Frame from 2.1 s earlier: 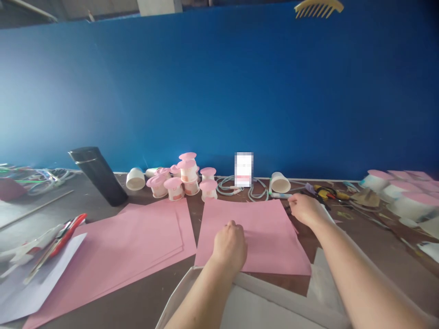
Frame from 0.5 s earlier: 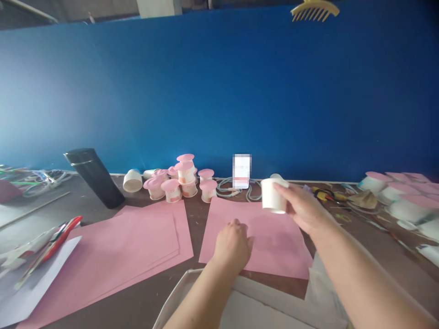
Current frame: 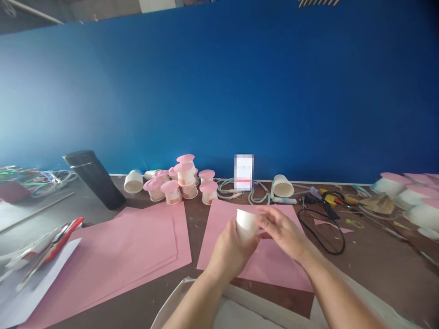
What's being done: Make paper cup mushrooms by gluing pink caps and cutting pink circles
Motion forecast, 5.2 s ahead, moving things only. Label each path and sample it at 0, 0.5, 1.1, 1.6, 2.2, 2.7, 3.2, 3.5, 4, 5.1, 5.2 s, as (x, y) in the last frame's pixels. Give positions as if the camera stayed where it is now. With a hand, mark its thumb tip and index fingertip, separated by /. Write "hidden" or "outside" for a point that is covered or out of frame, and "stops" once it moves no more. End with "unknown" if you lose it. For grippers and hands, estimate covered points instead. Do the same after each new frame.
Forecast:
white paper cup: (246, 226) (251, 234) (251, 235) (251, 236) (226, 214) (238, 224) (225, 197) (233, 201) (235, 195) (221, 205) (222, 203)
white marker with pink end: hidden hidden hidden (316, 190) (285, 182) (273, 181) (266, 204) (258, 210) stops
pink marker cap: hidden hidden hidden hidden (313, 179) (298, 179) (273, 195) (260, 191) (260, 191) hidden hidden
left hand: (257, 235)/(245, 222) (257, 244)/(244, 231) (259, 247)/(244, 230) (260, 249)/(244, 230) (231, 225)/(219, 213) (240, 236)/(229, 224) (231, 203)/(219, 194) (232, 213)/(226, 197) (234, 199)/(225, 189) (222, 206)/(211, 197) (223, 206)/(211, 196)

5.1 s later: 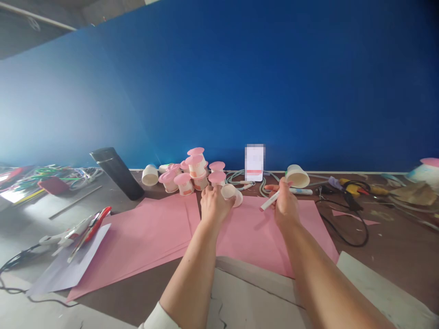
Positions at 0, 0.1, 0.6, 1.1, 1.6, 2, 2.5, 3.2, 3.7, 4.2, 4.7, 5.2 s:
white marker with pink end: (273, 198) (273, 199) (271, 199) (269, 199) (270, 200) (270, 200) (269, 200) (267, 199) (261, 191) (263, 207) (272, 184) (303, 184)
pink marker cap: hidden hidden hidden (286, 185) (286, 186) hidden hidden hidden (266, 176) (245, 194) hidden hidden
left hand: (233, 197)/(222, 188) (234, 197)/(223, 188) (240, 195)/(226, 186) (238, 192)/(228, 187) (234, 196)/(225, 190) (235, 199)/(226, 193) (237, 198)/(227, 192) (253, 199)/(255, 201) (260, 200)/(259, 213) (243, 180)/(246, 190) (249, 186)/(250, 194) (223, 185)/(222, 193)
right hand: (283, 177)/(269, 186) (283, 177)/(269, 186) (282, 177)/(267, 187) (278, 178)/(264, 190) (278, 178)/(265, 189) (278, 178)/(265, 190) (278, 179)/(264, 190) (276, 178)/(263, 190) (259, 184)/(258, 192) (259, 202)/(257, 210) (264, 188)/(257, 183) (295, 178)/(294, 181)

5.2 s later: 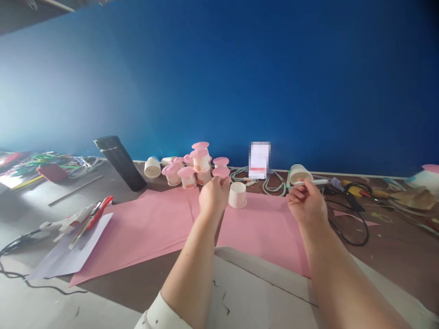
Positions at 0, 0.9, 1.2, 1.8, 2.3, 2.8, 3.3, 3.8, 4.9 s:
white marker with pink end: (309, 183) (296, 188) (297, 188) (295, 188) (290, 184) (287, 184) (270, 190) (248, 209) (248, 208)
left hand: (229, 180)/(227, 188) (236, 182)/(227, 175) (240, 190)/(233, 178) (241, 193)/(236, 181) stops
right hand: (300, 176)/(299, 180) (288, 178)/(286, 179) (288, 178)/(285, 180) (285, 179)/(284, 180) (283, 179)/(281, 181) (278, 181)/(276, 182) (259, 190)/(256, 191) (242, 211)/(236, 207) (246, 212)/(237, 206)

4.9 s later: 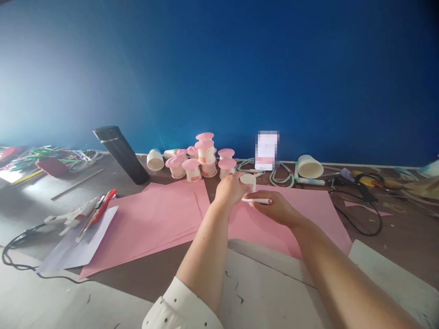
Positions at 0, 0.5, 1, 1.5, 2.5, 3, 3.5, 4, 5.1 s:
white marker with pink end: (257, 200) (257, 200) (261, 199) (268, 197) (276, 192) (275, 191) (274, 188) (271, 182) (273, 181)
right hand: (255, 204)/(245, 198) (256, 204)/(246, 198) (258, 204)/(250, 198) (263, 201)/(256, 198) (269, 196)/(263, 193) (269, 194)/(263, 190) (266, 191)/(262, 188) (263, 185)/(261, 186) (262, 182)/(263, 182)

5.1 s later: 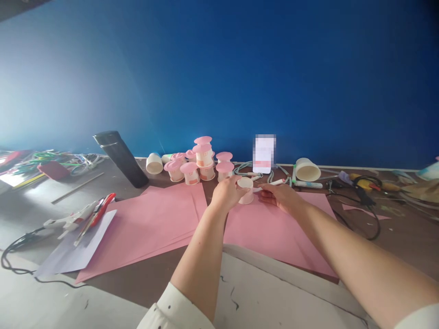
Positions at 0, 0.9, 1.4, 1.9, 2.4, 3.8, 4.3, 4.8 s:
white paper cup: (246, 190) (245, 190) (245, 190) (245, 190) (245, 186) (256, 229) stops
white marker with pink end: (270, 185) (263, 178) (260, 175) (256, 176) (257, 176) (278, 168) (280, 166) (283, 165)
left hand: (248, 189)/(242, 178) (248, 189)/(244, 179) (249, 189)/(244, 179) (249, 189)/(245, 180) (246, 188)/(242, 175) (408, 227)/outside (316, 185)/(366, 175) (295, 168)/(313, 168)
right hand: (259, 185)/(260, 185) (251, 181)/(252, 179) (249, 174)/(247, 175) (248, 176)/(253, 176) (254, 173)/(255, 172) (265, 166)/(264, 166) unknown

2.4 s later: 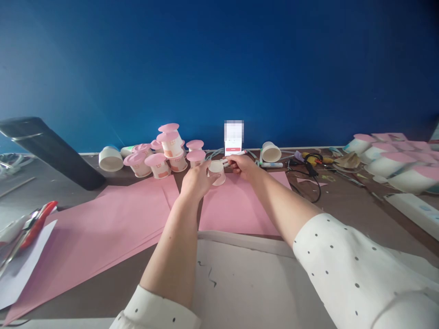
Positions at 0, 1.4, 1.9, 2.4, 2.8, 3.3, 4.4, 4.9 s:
white paper cup: (217, 173) (226, 211) (226, 211) (226, 211) (222, 215) (192, 173) (203, 165) (190, 184)
white marker with pink end: (228, 162) (246, 152) (248, 150) (250, 148) (251, 146) (259, 131) (249, 153) (224, 170)
left hand: (218, 174)/(213, 162) (335, 185)/(393, 168) (274, 161)/(310, 149) (255, 147)/(271, 147) (238, 220)/(241, 191) (192, 163)/(186, 160) (203, 155)/(198, 157) (191, 170)/(186, 169)
right hand: (224, 159)/(226, 158) (235, 151)/(234, 151) unknown

